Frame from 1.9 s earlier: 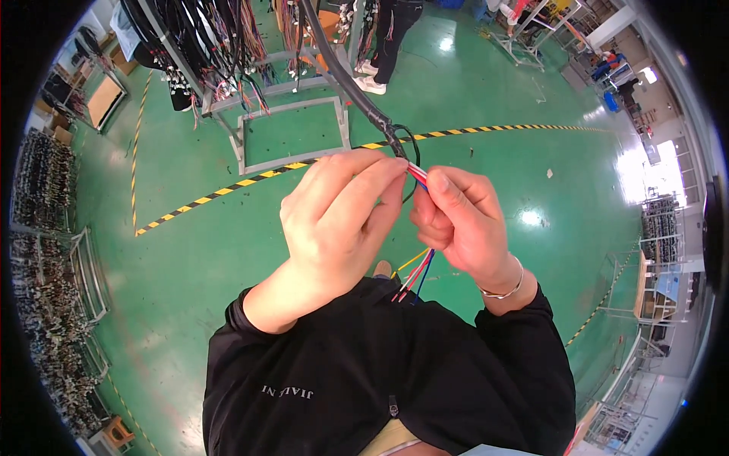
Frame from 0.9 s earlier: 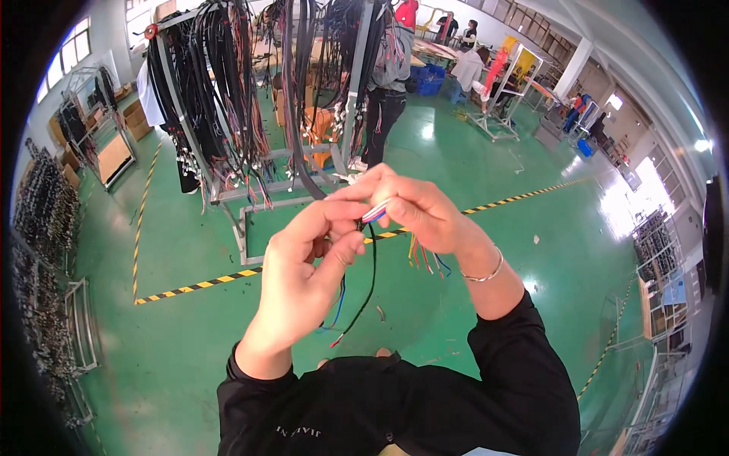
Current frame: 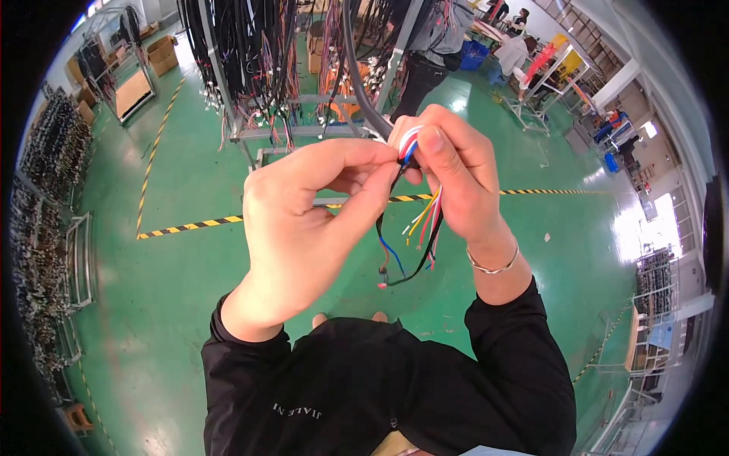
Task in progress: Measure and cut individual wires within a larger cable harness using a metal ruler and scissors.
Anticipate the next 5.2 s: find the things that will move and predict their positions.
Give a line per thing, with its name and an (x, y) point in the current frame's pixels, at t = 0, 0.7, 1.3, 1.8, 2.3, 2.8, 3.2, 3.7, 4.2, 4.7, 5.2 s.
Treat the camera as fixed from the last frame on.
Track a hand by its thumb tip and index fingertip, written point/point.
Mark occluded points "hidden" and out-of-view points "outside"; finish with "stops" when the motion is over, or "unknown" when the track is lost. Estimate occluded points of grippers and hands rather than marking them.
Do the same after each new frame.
black cable harness with colored wires: (402, 163) (394, 163) (368, 179) (336, 191) (268, 164) (274, 159) (306, 157) (338, 199) (385, 212) (394, 220) (411, 227)
long metal ruler: hidden hidden hidden hidden (355, 122) (358, 147) (417, 223) (412, 238) (423, 254) (434, 296) (444, 305)
left hand: (380, 173)/(386, 154) (312, 146)/(303, 136) (357, 179)/(369, 194) (350, 200)/(344, 192) (286, 173)/(279, 170) (287, 168)/(281, 165) (316, 169)/(314, 165) (348, 219)/(346, 210) (398, 232)/(405, 219) (404, 244)/(410, 223) (417, 249)/(424, 235)
right hand: (430, 126)/(425, 164) (419, 138)/(415, 170) (376, 204)/(389, 207) (360, 217)/(372, 227) (363, 154)/(373, 157) (367, 185)/(369, 192) (411, 221)/(402, 218) (421, 252)/(423, 243) (421, 271)/(417, 269) (437, 319)/(431, 326) (448, 328)/(439, 340)

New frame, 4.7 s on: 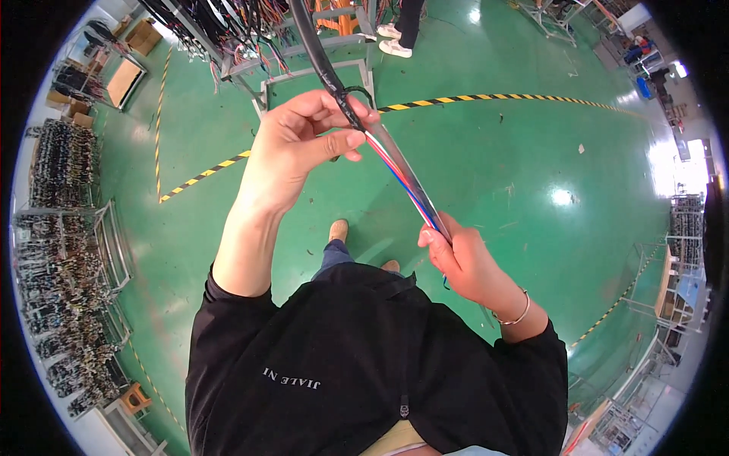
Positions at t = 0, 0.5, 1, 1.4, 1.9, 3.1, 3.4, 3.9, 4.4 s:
black cable harness with colored wires: (347, 111) (367, 114) (366, 118) (366, 119) (445, 187) (450, 192) (450, 198) (441, 171) (405, 127)
long metal ruler: (424, 203) (438, 214) (441, 221) (440, 231) (472, 255) (486, 272) (482, 274) (477, 268) (468, 247)
left hand: (357, 136)/(362, 109) (374, 140)/(380, 120) (371, 142)/(380, 124) (373, 142)/(381, 124) (387, 116)/(395, 112) (415, 96)/(417, 87) (420, 101)/(419, 90) (409, 119)/(413, 113) (402, 85)/(413, 113)
right hand: (429, 232)/(425, 242) (443, 246)/(435, 260) (444, 249)/(432, 257) (439, 255)/(428, 263) (457, 273)/(451, 296) (473, 298)/(440, 294) (474, 305)/(438, 296) (467, 306)/(457, 297) (466, 313)/(471, 305)

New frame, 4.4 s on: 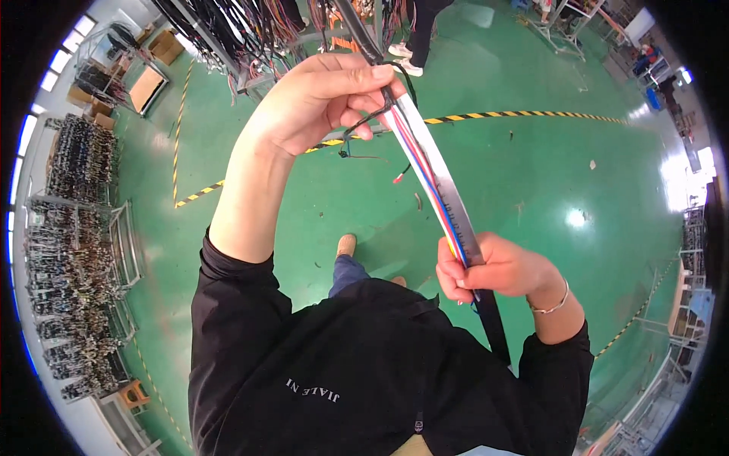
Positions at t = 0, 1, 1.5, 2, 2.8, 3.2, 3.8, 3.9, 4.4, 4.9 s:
black cable harness with colored wires: (387, 97) (391, 92) (365, 91) (358, 98) (320, 79) (320, 29) (293, 24) (268, 26) (254, 32) (274, 35)
long metal ruler: (458, 217) (469, 215) (463, 202) (409, 114) (403, 67) (403, 13) (389, 5) (388, 4) (362, 18) (378, 18)
left hand: (382, 63)/(396, 89) (389, 61)/(401, 89) (375, 109)/(375, 110) (357, 108)/(357, 114) (340, 118)/(328, 109) (288, 114)/(285, 105) (264, 73)/(285, 58) (219, 73)/(286, 58) (201, 21)/(214, 38) outside/(250, 5)
right hand: (459, 286)/(464, 277) (469, 287)/(477, 278) (460, 213)/(433, 220) (377, 129)/(395, 145) (330, 85)/(369, 134) outside/(394, 67) outside/(384, 53) outside/(384, 62) outside/(360, 81) outside/(373, 63)

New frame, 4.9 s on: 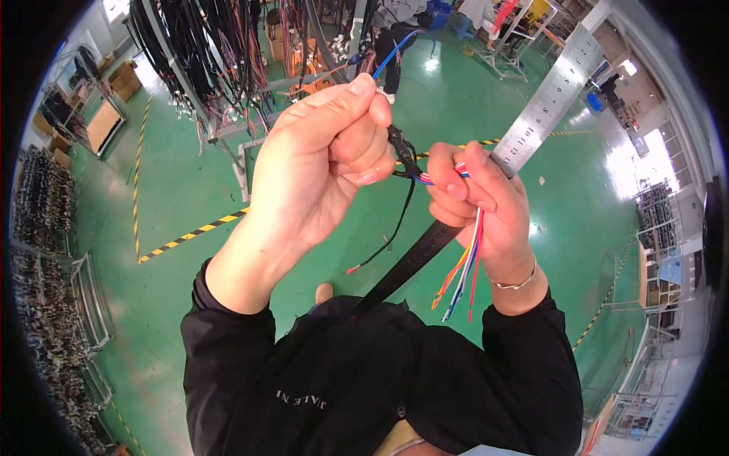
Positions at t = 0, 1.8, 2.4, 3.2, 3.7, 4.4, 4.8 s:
black cable harness with colored wires: (404, 154) (447, 206) (443, 195) (442, 184) (430, 179) (441, 185) (442, 189)
long metal ruler: (499, 169) (519, 246) (515, 214) (520, 186) (517, 179) (530, 202) (527, 219)
left hand: (352, 78)/(387, 110) (437, 221)/(452, 202) (435, 217)/(447, 192) (428, 192)/(442, 169) (412, 192)/(423, 171) (426, 199)/(448, 179) (427, 203)/(449, 187)
right hand: (481, 138)/(485, 202) (497, 238)/(484, 269) (497, 200)/(483, 244) (515, 154)/(470, 170) (503, 149)/(462, 162) (502, 197)/(493, 234) (498, 216)/(488, 251)

